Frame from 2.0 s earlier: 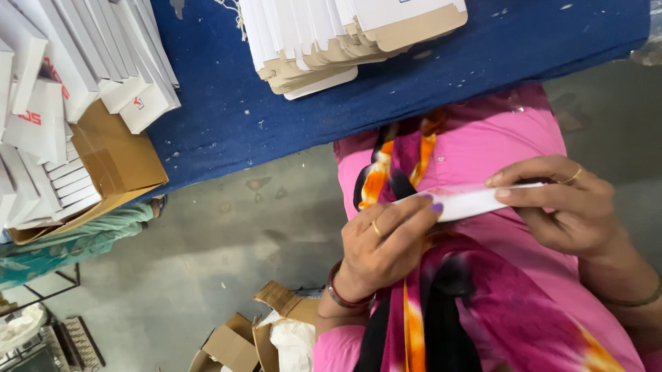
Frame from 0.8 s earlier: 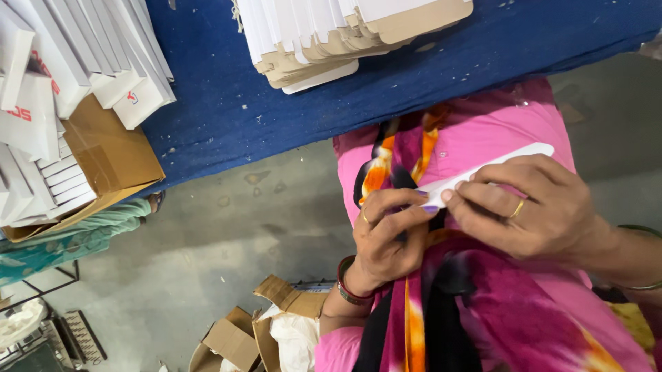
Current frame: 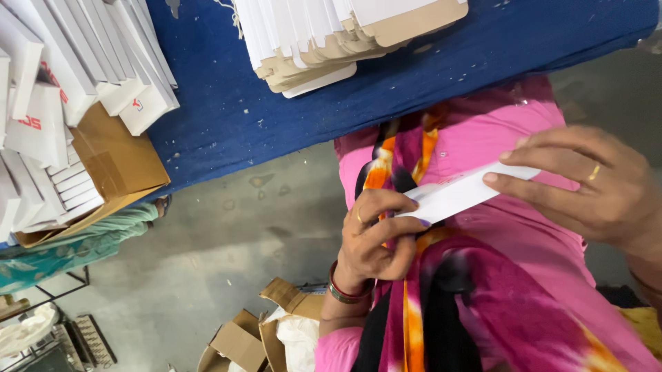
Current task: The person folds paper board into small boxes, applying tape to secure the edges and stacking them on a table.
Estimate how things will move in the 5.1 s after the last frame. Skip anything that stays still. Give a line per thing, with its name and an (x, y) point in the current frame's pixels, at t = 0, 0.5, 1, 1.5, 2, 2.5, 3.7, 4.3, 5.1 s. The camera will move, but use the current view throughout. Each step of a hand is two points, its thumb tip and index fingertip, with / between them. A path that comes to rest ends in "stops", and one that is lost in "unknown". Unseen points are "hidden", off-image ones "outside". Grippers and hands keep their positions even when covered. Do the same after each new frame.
white SOMANY paperboard box: (460, 192) (454, 203) (463, 187) (463, 181) (470, 197) (463, 202) (466, 203) (475, 198) (466, 178)
left hand: (410, 230)/(420, 223) (435, 239)/(426, 226) (425, 214)/(432, 210) (437, 222)/(439, 209) (424, 225)/(427, 196) (433, 229)/(431, 211) (424, 228)/(429, 213) (415, 221)/(421, 201) (405, 193)/(415, 176)
right hand: (510, 195)/(493, 178) (486, 220)/(488, 211) (476, 206)/(467, 200) (494, 183)/(478, 187) (501, 214)/(493, 177) (506, 219)/(507, 191) (511, 212)/(508, 187) (533, 196)/(530, 173) (520, 161)/(517, 151)

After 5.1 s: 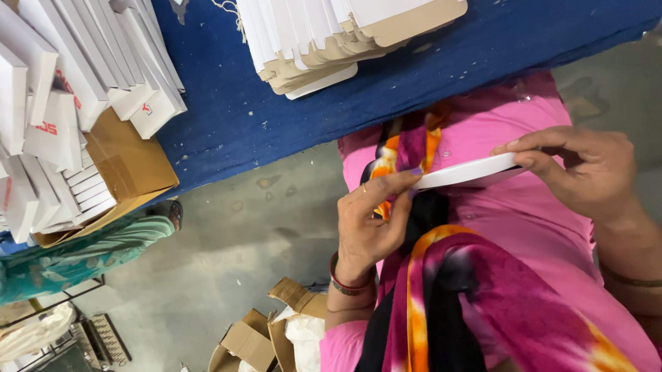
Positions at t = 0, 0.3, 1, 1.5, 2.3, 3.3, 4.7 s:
white SOMANY paperboard box: (465, 174) (465, 176) (477, 175) (472, 181) (481, 171) (483, 167) (426, 154)
left hand: (404, 190)/(412, 172) (409, 192)/(409, 176) (416, 193)/(430, 180) (445, 191)/(445, 177) (443, 197)/(454, 179) (427, 189)/(437, 170) (379, 155)/(365, 153)
right hand: (521, 155)/(517, 145) (533, 159)/(525, 148) (531, 171)/(523, 166) (500, 179)/(500, 169) (519, 179)/(506, 170) (532, 161)/(517, 161) (557, 68)/(553, 64)

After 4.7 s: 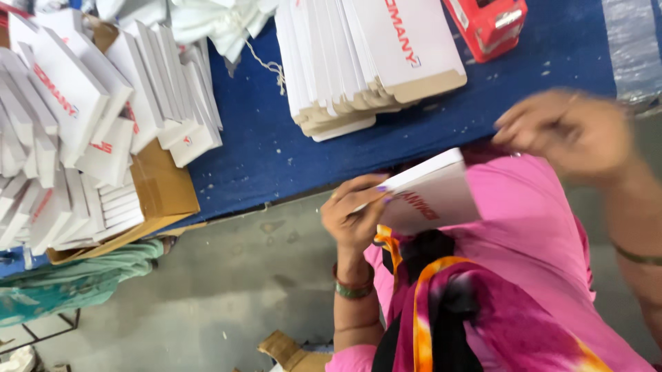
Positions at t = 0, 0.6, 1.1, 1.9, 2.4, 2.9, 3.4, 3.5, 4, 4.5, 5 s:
white SOMANY paperboard box: (429, 193) (394, 156) (396, 158) (440, 119) (455, 123) (448, 132) (441, 149) (427, 153) hidden hidden hidden
white SOMANY paperboard box: (409, 43) (409, 43) (409, 43) (409, 43) (409, 43) (409, 43) (409, 43) (409, 43) (409, 43) (412, 32) (448, 69)
left hand: (392, 192)/(381, 189) (369, 180)/(360, 180) (371, 183)/(361, 183) (419, 146)/(412, 148) (427, 166)/(426, 164) (420, 172)/(422, 142) (405, 170)/(404, 146) (385, 183)/(382, 151) (331, 213)/(329, 201) (398, 215)/(398, 209) (391, 197)/(392, 182)
right hand: (523, 137)/(520, 134) (497, 1)/(499, 13) (515, 45)/(513, 58) (444, 162)/(443, 153) (455, 142)/(453, 135) (443, 144)/(502, 78) (462, 156)/(471, 139) (466, 165)/(468, 146) outside (403, 127)/(396, 66) (511, 113)/(514, 96)

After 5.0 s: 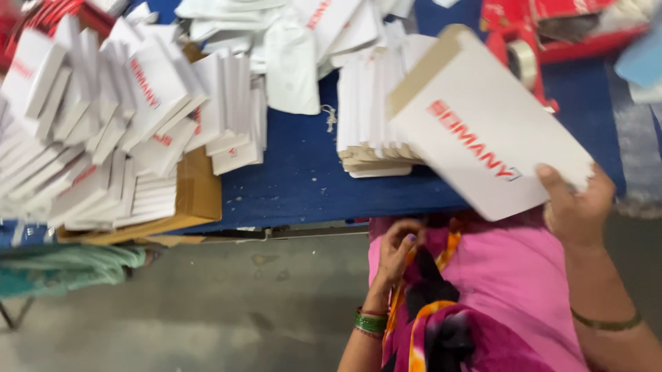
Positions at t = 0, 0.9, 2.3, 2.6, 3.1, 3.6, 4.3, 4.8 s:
white SOMANY paperboard box: (486, 129) (423, 161) (508, 266) (512, 287) (500, 235) (497, 220) (499, 229) (502, 224)
left hand: (417, 231)/(419, 219) (403, 195)/(376, 168) (455, 281)/(501, 270) (471, 277)/(533, 281) (465, 249)/(499, 218) (471, 228)/(457, 190) (488, 256)/(472, 216) (475, 255)/(461, 216)
right hand: (544, 171)/(546, 159) (598, 196)/outside (533, 289)/(518, 252) (531, 295)/(525, 266) (520, 236)/(495, 187) (540, 213)/(503, 190) (522, 238)/(498, 199) (517, 230)/(508, 192)

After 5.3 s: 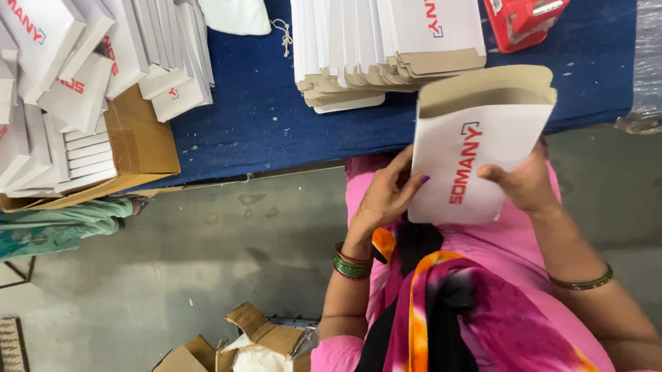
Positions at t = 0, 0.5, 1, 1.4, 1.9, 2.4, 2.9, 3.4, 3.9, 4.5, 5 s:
white SOMANY paperboard box: (478, 147) (443, 171) (434, 159) (443, 157) (455, 183) (461, 191) (461, 197) (461, 197) (477, 206) (478, 204) (472, 210)
left hand: (424, 181)/(421, 145) (404, 173)/(401, 149) (400, 170)/(394, 147) (416, 193)/(413, 165) (417, 196)/(415, 168) (417, 189)/(395, 152) (415, 191)/(410, 180) (411, 177)/(419, 166) (438, 202)/(443, 184) (438, 205)/(445, 194) (446, 196)/(461, 190)
right hand: (475, 173)/(494, 116) (496, 207)/(477, 150) (477, 202)/(472, 182) (490, 193)/(488, 164) (494, 190)/(502, 161) (506, 185)/(545, 145) (504, 185)/(514, 172) (523, 175)/(513, 161) (518, 183)/(526, 168) (514, 228)/(510, 192) (486, 195)/(489, 192)

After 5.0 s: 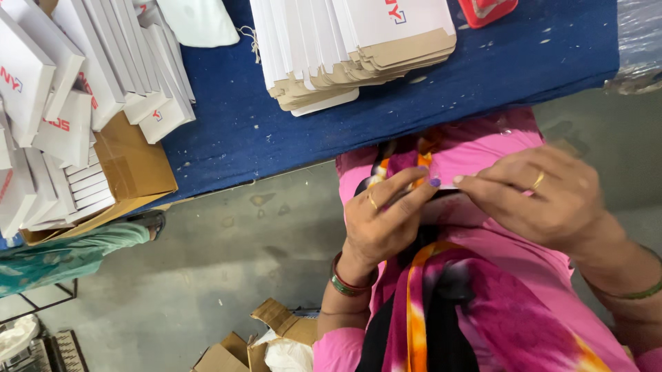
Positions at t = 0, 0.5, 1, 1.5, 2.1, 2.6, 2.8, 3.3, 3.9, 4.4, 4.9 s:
white SOMANY paperboard box: (451, 205) (457, 190) (452, 201) (455, 207) (456, 203) (460, 208) (463, 207) (447, 188) (402, 168) (405, 171) (412, 166)
left hand: (423, 193)/(435, 186) (422, 210)/(433, 198) (411, 214)/(410, 197) (399, 212)/(411, 197) (409, 202)/(419, 190) (411, 230)/(418, 210) (425, 227)/(415, 220) (409, 191)/(403, 182) (348, 186)/(340, 186) (351, 186)/(344, 186) (370, 184)/(360, 184)
right hand: (466, 186)/(467, 184) (494, 193)/(471, 181) (488, 202)/(484, 174) (505, 206)/(497, 190) (508, 181)/(503, 173) (512, 223)/(501, 210) (501, 211)/(499, 198) (499, 169)/(504, 161) outside outside/(540, 10) (511, 112)/(521, 107)

